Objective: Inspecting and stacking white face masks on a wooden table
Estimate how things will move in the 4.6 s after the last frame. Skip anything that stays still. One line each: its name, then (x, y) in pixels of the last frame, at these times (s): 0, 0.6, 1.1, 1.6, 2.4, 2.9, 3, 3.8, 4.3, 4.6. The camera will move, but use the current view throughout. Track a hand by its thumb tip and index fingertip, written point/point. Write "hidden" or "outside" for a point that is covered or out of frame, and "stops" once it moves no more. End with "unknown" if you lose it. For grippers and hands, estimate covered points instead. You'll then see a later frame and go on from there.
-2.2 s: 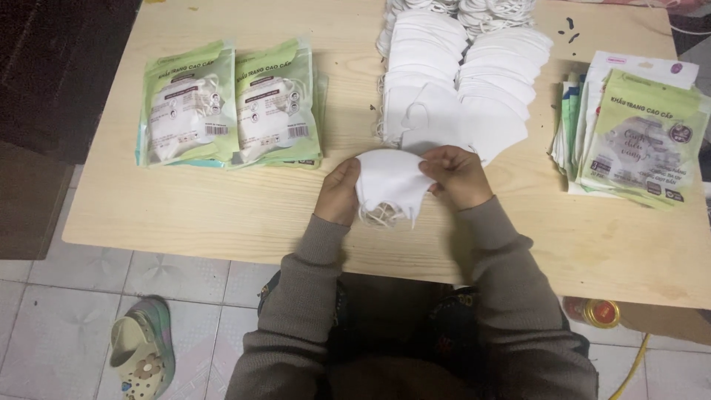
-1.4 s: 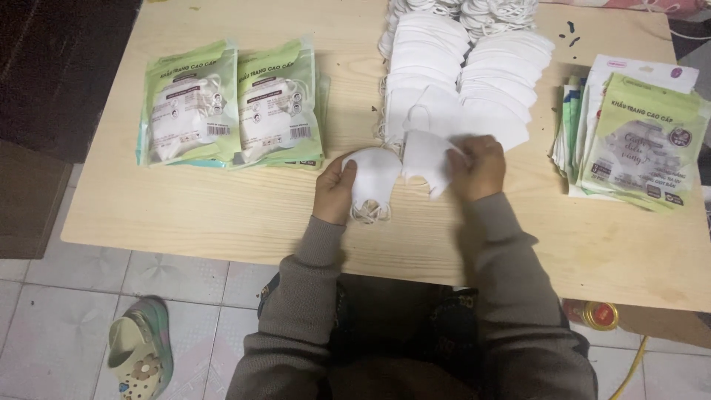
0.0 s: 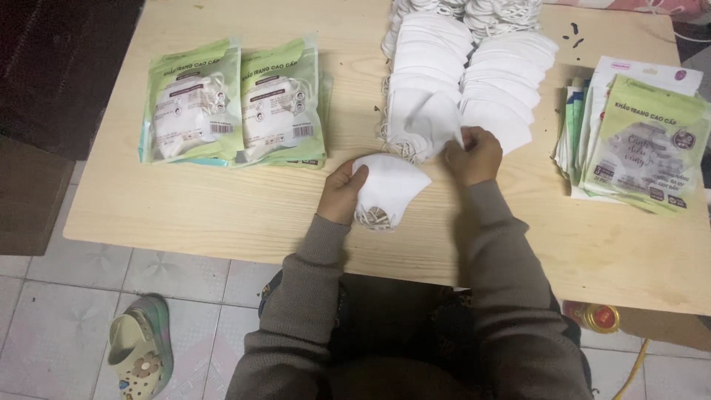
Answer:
stack of white face masks: (388, 189) (387, 189) (384, 186) (386, 187) (385, 187) (372, 186) (371, 185) (388, 196) stops
white face mask: (435, 123) (413, 151) (435, 126) (393, 178) hidden hidden hidden hidden hidden hidden
small bunch of white face masks: hidden hidden hidden (418, 119) (408, 122) (439, 163) (440, 164) (442, 151) (438, 163) (437, 162)
left hand: (363, 166)/(369, 159) (364, 167)/(370, 159) (361, 164)/(367, 155) (354, 159)/(363, 154) (365, 169)/(370, 157) (351, 167)/(355, 155) (348, 169)/(352, 156) (365, 170)/(374, 160) (365, 173)/(369, 161) (363, 171)/(368, 160)
right hand: (450, 145)/(457, 140) (431, 146)/(431, 135) (460, 138)/(460, 129) (404, 176)/(404, 173) (424, 123)/(430, 105) (455, 156)/(464, 138) (456, 156)/(464, 140) (409, 180)/(411, 174) (450, 171)/(466, 145) (448, 171)/(465, 147)

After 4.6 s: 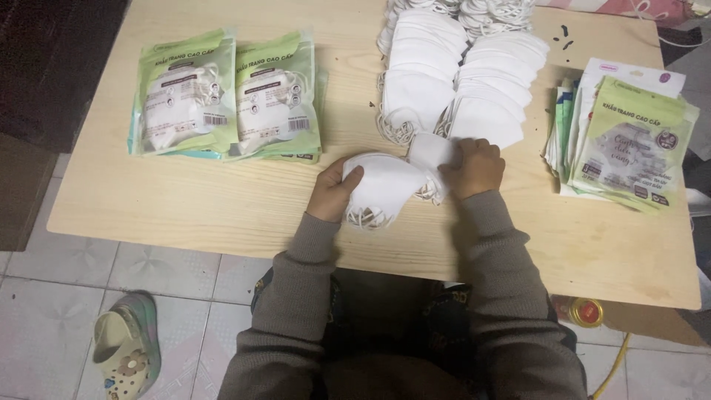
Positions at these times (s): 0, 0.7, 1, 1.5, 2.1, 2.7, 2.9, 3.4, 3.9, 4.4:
small bunch of white face masks: (433, 159) (430, 162) (424, 161) (424, 161) (425, 162) (424, 158) (424, 158) (424, 158) (432, 156) (446, 146)
white face mask: hidden (437, 155) (452, 141) (390, 184) hidden hidden hidden hidden hidden hidden
white face mask: hidden hidden hidden hidden (434, 154) (449, 143) (434, 169) (391, 189) hidden hidden
left hand: (359, 167)/(364, 156) (356, 166)/(359, 157) (355, 162)/(358, 153) (361, 165)/(366, 155) (358, 166)/(362, 156) (359, 165)/(364, 155) (359, 165)/(365, 155) (367, 168)/(370, 155) (362, 167)/(364, 151) (361, 174)/(374, 167)
right hand: (442, 169)/(459, 145) (467, 149)/(468, 145) (478, 133)/(479, 131) (407, 163)/(409, 159) (450, 164)/(457, 149) (474, 138)/(482, 135) (444, 156)/(451, 144) (405, 173)/(409, 165) (447, 164)/(460, 145) (477, 144)/(489, 131)

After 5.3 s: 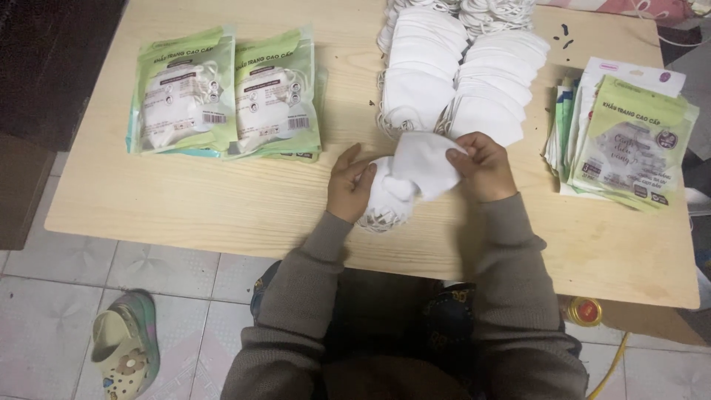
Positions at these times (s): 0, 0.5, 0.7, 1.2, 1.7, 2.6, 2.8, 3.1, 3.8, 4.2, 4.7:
small bunch of white face masks: (425, 163) (403, 179) hidden hidden hidden hidden hidden hidden hidden hidden hidden
white face mask: hidden (485, 127) (485, 127) (485, 127) (480, 127) (398, 176) (396, 178) (418, 161) hidden hidden hidden
white face mask: hidden hidden hidden hidden hidden hidden hidden hidden (485, 118) (481, 123) (459, 142)
left hand: (372, 162)/(375, 157) (370, 161)/(384, 160) (371, 163)/(382, 160) (365, 164)/(374, 161) (364, 164)/(373, 159) (357, 157)/(368, 156) (359, 158)/(369, 156) (359, 160)/(368, 157) stops
right hand: (450, 152)/(452, 145) (417, 166)/(420, 162) (426, 153)/(427, 150) (479, 147)/(521, 115) (486, 139)/(511, 124) (413, 160)/(414, 147) (401, 164)/(406, 154) (441, 144)/(444, 138) (459, 138)/(459, 131) (487, 143)/(525, 111) (483, 132)/(489, 131)

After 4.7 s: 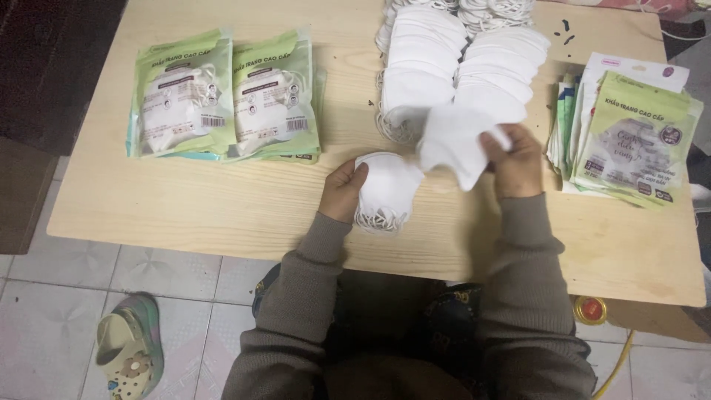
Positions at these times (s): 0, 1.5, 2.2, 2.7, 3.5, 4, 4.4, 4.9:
white face mask: hidden (488, 116) (396, 182) hidden hidden hidden hidden hidden
white face mask: hidden (413, 99) (413, 99) (411, 100) (435, 107) (396, 184) hidden hidden
right hand: (482, 132)/(488, 130) (503, 124)/(518, 118) (396, 179)/(410, 164) (423, 109)/(437, 81) (455, 114)/(460, 112) (411, 177)/(417, 175) (424, 158)/(425, 155) (486, 125)/(513, 101)

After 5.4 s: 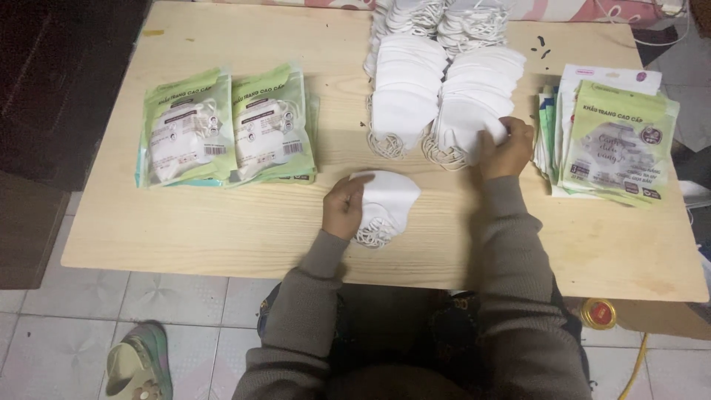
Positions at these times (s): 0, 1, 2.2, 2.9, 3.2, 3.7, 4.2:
stack of white face masks: (384, 204) (386, 204) (384, 204) (379, 206) (387, 203) (357, 190) (358, 197)
white face mask: (471, 127) (394, 194) (408, 191) (423, 178) (390, 194) hidden hidden
left hand: (358, 186)/(371, 174) (350, 172)/(363, 163) (345, 170)/(357, 181) (351, 178)/(360, 179) (349, 175)/(362, 184) (306, 171)/(312, 159) (322, 177)/(324, 168)
right hand: (486, 132)/(502, 119) (409, 182)/(418, 169) (420, 172)/(428, 165) (438, 163)/(442, 162) (408, 176)/(414, 175) (382, 187)/(398, 163) (406, 170)/(427, 136)

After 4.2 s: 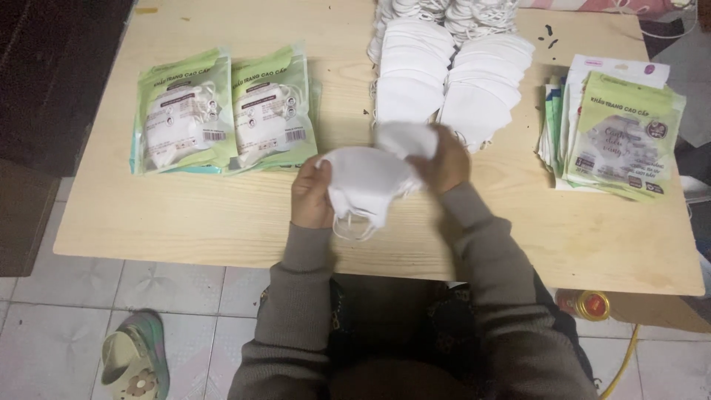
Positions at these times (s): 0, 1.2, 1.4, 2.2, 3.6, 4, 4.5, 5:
stack of white face masks: (361, 186) (384, 191) (391, 190) (389, 191) (383, 188) (386, 191) (386, 192) (380, 191)
small bunch of white face masks: (407, 143) (437, 120) stops
white face mask: hidden (432, 149) (402, 178) hidden hidden hidden hidden hidden
white face mask: hidden hidden hidden hidden hidden (440, 122) (439, 126) (412, 168)
left hand: (325, 165)/(327, 155) (366, 172)/(373, 165) (365, 170)/(372, 164) (367, 172)/(373, 167) (358, 164)/(364, 161) (368, 173)/(370, 165) (370, 173)/(372, 166) (362, 168)/(366, 163)
right hand: (409, 159)/(431, 125) (436, 150)/(453, 126) (405, 179)/(420, 145) (411, 162)/(412, 154) (400, 192)/(400, 187) (420, 150)/(420, 144) (436, 148)/(436, 141) (425, 183)/(423, 176)

